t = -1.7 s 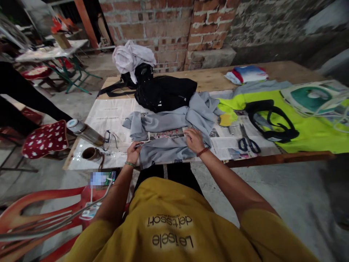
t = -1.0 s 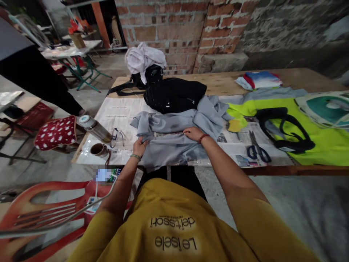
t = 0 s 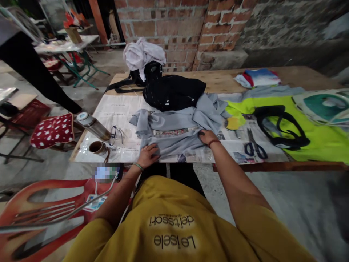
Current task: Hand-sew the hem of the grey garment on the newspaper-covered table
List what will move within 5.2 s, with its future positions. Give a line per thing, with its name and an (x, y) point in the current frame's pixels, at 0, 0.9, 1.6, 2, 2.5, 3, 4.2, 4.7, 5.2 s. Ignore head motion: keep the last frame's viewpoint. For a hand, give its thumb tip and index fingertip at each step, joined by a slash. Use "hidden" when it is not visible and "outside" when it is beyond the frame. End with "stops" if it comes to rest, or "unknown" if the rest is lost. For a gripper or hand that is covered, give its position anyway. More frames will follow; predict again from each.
left hand: (157, 156)/(158, 150) (153, 163)/(156, 155) (147, 149)/(149, 148) (144, 146)/(146, 142) (140, 149)/(142, 140) (140, 162)/(147, 160) (178, 151)/(180, 152) (183, 157)/(184, 155) (186, 155)/(187, 157)
right hand: (199, 136)/(198, 134) (202, 155)/(199, 154) (194, 147)/(191, 149) (194, 148)/(191, 149) (190, 151)/(190, 151) (197, 157)/(192, 158) (193, 153)/(195, 157) (193, 153)/(194, 157) (195, 153)/(195, 154)

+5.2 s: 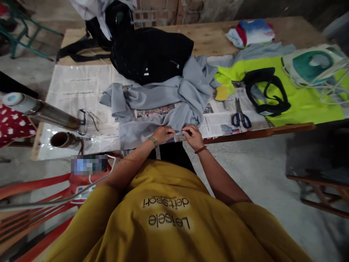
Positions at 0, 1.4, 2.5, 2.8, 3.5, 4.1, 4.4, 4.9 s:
blue-handled scissors: (239, 114) (239, 114) (239, 114) (239, 114) (244, 115) (205, 151) (197, 156) (191, 146)
left hand: (173, 134)/(175, 136) (173, 137)/(176, 137) (176, 140)/(179, 139) (176, 137)/(177, 139) (176, 136)/(177, 138) (176, 134)/(177, 135) (175, 130)/(175, 132) (172, 127)/(172, 128)
right hand: (183, 131)/(182, 131) (178, 140)/(178, 143) (186, 138)/(185, 140) (199, 129)/(198, 128) (242, 107)/(246, 115) (198, 160)/(200, 150) (190, 163)/(193, 153) (188, 151)/(190, 140)

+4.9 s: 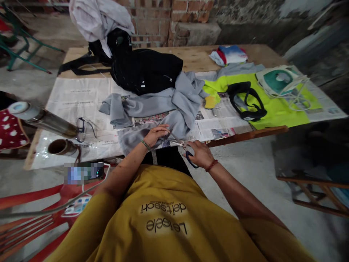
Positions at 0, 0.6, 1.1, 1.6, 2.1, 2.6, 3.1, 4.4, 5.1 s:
grey garment: (159, 114) (157, 114) (159, 113) (159, 113) (160, 111) (162, 108) (161, 107) (160, 108) (161, 110)
blue-handled scissors: (185, 149) (190, 140) (230, 121) stops
left hand: (168, 132)/(168, 133) (162, 129)/(161, 129) (160, 155)/(160, 156) unknown
right hand: (183, 154)/(185, 144) (190, 144)/(191, 139) (229, 120)/(232, 121) (204, 128)/(202, 128) (181, 132)/(179, 129) (194, 125)/(195, 120) (185, 128)/(182, 125) (174, 130)/(171, 129) (174, 147)/(169, 146)

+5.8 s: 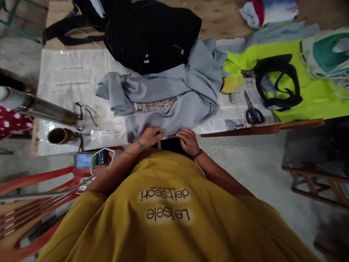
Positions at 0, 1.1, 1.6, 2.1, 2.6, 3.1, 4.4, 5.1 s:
grey garment: (168, 96) (166, 97) (167, 97) (168, 98) (168, 97) (176, 105) (169, 95) (169, 95)
left hand: (161, 135)/(161, 137) (149, 137)/(151, 131) (118, 171)/(119, 168) unknown
right hand: (181, 138)/(175, 136) (166, 125)/(163, 121) (167, 124)/(163, 121) (177, 122)/(172, 121) (205, 123)/(201, 117) (241, 96)/(237, 91) (195, 123)/(193, 123) (155, 132)/(149, 124)

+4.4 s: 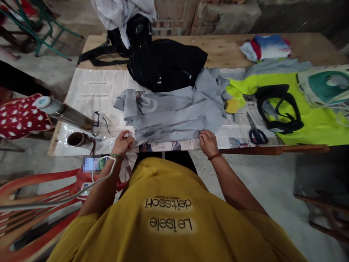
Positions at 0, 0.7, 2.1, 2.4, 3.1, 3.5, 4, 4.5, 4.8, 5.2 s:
left hand: (134, 139)/(130, 132) (146, 150)/(142, 145) (130, 161)/(131, 159) unknown
right hand: (200, 138)/(197, 138) (162, 144)/(157, 136) (155, 148)/(148, 144) (181, 137)/(179, 136) (176, 137)/(174, 137) (176, 136)/(175, 138) (180, 139)/(180, 142) (183, 140)/(182, 142) (180, 141)/(179, 144) (249, 133)/(252, 127)

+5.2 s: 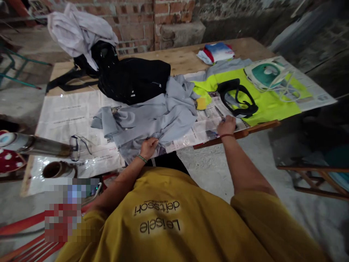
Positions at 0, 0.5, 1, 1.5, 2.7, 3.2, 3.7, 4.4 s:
blue-handled scissors: (222, 117) (212, 128) (197, 143) (174, 155) (187, 137) (224, 118) (222, 119) (222, 119)
left hand: (157, 141)/(159, 142) (154, 139)/(155, 141) (155, 139)/(155, 140) (154, 140)/(154, 142) (152, 136)/(152, 139) (147, 163)/(146, 166) (122, 184)/(120, 189) (130, 156)/(128, 149)

